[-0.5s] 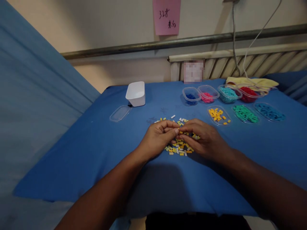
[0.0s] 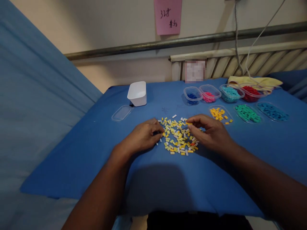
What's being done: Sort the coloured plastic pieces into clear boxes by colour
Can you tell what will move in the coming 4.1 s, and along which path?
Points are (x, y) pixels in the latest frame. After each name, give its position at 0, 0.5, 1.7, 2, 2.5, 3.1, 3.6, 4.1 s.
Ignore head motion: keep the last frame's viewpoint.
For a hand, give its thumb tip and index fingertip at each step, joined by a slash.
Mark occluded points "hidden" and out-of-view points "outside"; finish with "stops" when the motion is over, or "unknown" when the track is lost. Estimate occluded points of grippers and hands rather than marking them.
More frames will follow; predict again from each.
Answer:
small yellow plastic piece: (188, 124) (186, 126) (217, 107) hidden hidden hidden hidden hidden
small yellow plastic piece: hidden hidden hidden hidden hidden hidden (173, 124) (174, 112)
left hand: (162, 134)/(166, 134) (164, 135)/(167, 136) (161, 115)/(163, 115) (163, 121)/(165, 122) (162, 121)/(165, 122) (164, 111)/(165, 113) (163, 107)/(163, 109) (168, 107)/(168, 109)
right hand: (189, 126)/(187, 124) (186, 126)/(186, 129) (219, 108)/(218, 108) (220, 111)/(219, 110) (198, 120)/(194, 119) (179, 121)/(178, 123) (176, 126)/(175, 127) (173, 114)/(174, 116)

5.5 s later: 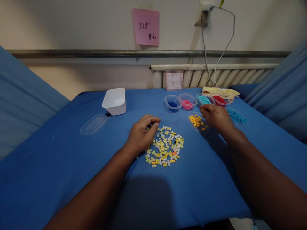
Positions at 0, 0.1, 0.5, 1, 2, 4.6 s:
left hand: (157, 124)/(161, 123) (158, 125)/(162, 123) (156, 124)/(160, 123) (174, 154)/(174, 132) (176, 148)/(175, 132) unknown
right hand: (201, 111)/(197, 109) (201, 112)/(197, 110) (200, 116)/(196, 114) (182, 137)/(178, 137) (180, 136)/(176, 137) (173, 141)/(171, 145)

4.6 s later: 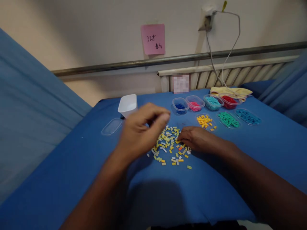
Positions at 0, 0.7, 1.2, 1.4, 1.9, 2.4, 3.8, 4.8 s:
small yellow plastic piece: hidden hidden hidden (183, 147) (183, 147) (208, 119) hidden hidden
right hand: (181, 141)/(179, 144) (188, 142)/(189, 146) (187, 148)/(189, 152) (187, 149)/(188, 153) (186, 149)/(189, 153) (207, 121)/(208, 124) (210, 122)/(210, 118) (189, 159)/(192, 161)

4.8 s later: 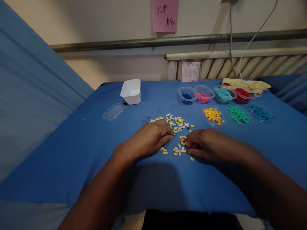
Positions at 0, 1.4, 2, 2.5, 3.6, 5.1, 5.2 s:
small yellow plastic piece: hidden (171, 158) (172, 143) (181, 128) hidden hidden hidden
left hand: (170, 137)/(172, 139) (162, 151)/(160, 156) (169, 137)/(171, 139) (178, 129)/(182, 126) (163, 120)/(167, 117) (152, 135)/(157, 137) (152, 135)/(157, 137)
right hand: (190, 150)/(193, 152) (175, 158)/(177, 161) (174, 146)/(174, 147) (176, 131)/(174, 127) (216, 111)/(209, 106) (177, 146)/(171, 147) (179, 141)/(175, 143)

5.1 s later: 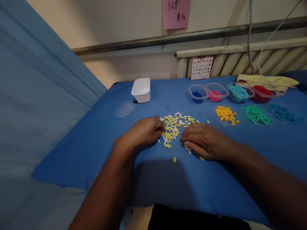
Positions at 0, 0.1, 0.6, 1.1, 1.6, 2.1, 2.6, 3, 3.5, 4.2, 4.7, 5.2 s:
left hand: (161, 132)/(166, 134) (160, 132)/(166, 134) (159, 133)/(165, 135) (167, 133)/(169, 135) (165, 132)/(167, 135) (170, 132)/(168, 137) (169, 138)/(167, 142) (171, 132)/(168, 136) (178, 134)/(176, 139) (188, 125)/(184, 124) (192, 125)/(190, 121) (192, 127)/(192, 121)
right hand: (186, 144)/(180, 144) (188, 139)/(184, 141) (205, 117)/(203, 122) (200, 120)/(200, 126) (199, 122)/(198, 127) (199, 121)/(198, 127) (199, 121)/(199, 126) (199, 121)/(199, 126) (199, 120)/(199, 126) (195, 126)/(189, 122) (191, 126)/(186, 124) (188, 125)/(182, 123)

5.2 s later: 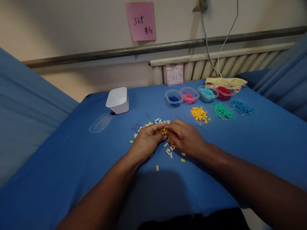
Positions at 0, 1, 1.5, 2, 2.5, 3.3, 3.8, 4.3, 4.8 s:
few small yellow plastic pieces: (165, 132) (166, 131) (188, 122) (203, 114) hidden hidden hidden hidden hidden
left hand: (170, 134)/(171, 128) (172, 131)/(172, 125) (174, 132)/(172, 121) (164, 125)/(162, 120) (150, 121)/(151, 116) (156, 133)/(159, 135) (159, 133)/(159, 134) (163, 127)/(162, 128) (166, 128)/(169, 127)
right hand: (168, 132)/(162, 132) (167, 133)/(163, 134) (183, 123)/(178, 122) (207, 114)/(202, 113) (206, 119)/(203, 119) (182, 131)/(180, 133) (173, 127)/(171, 128) (168, 128)/(164, 127) (168, 127)/(167, 124)

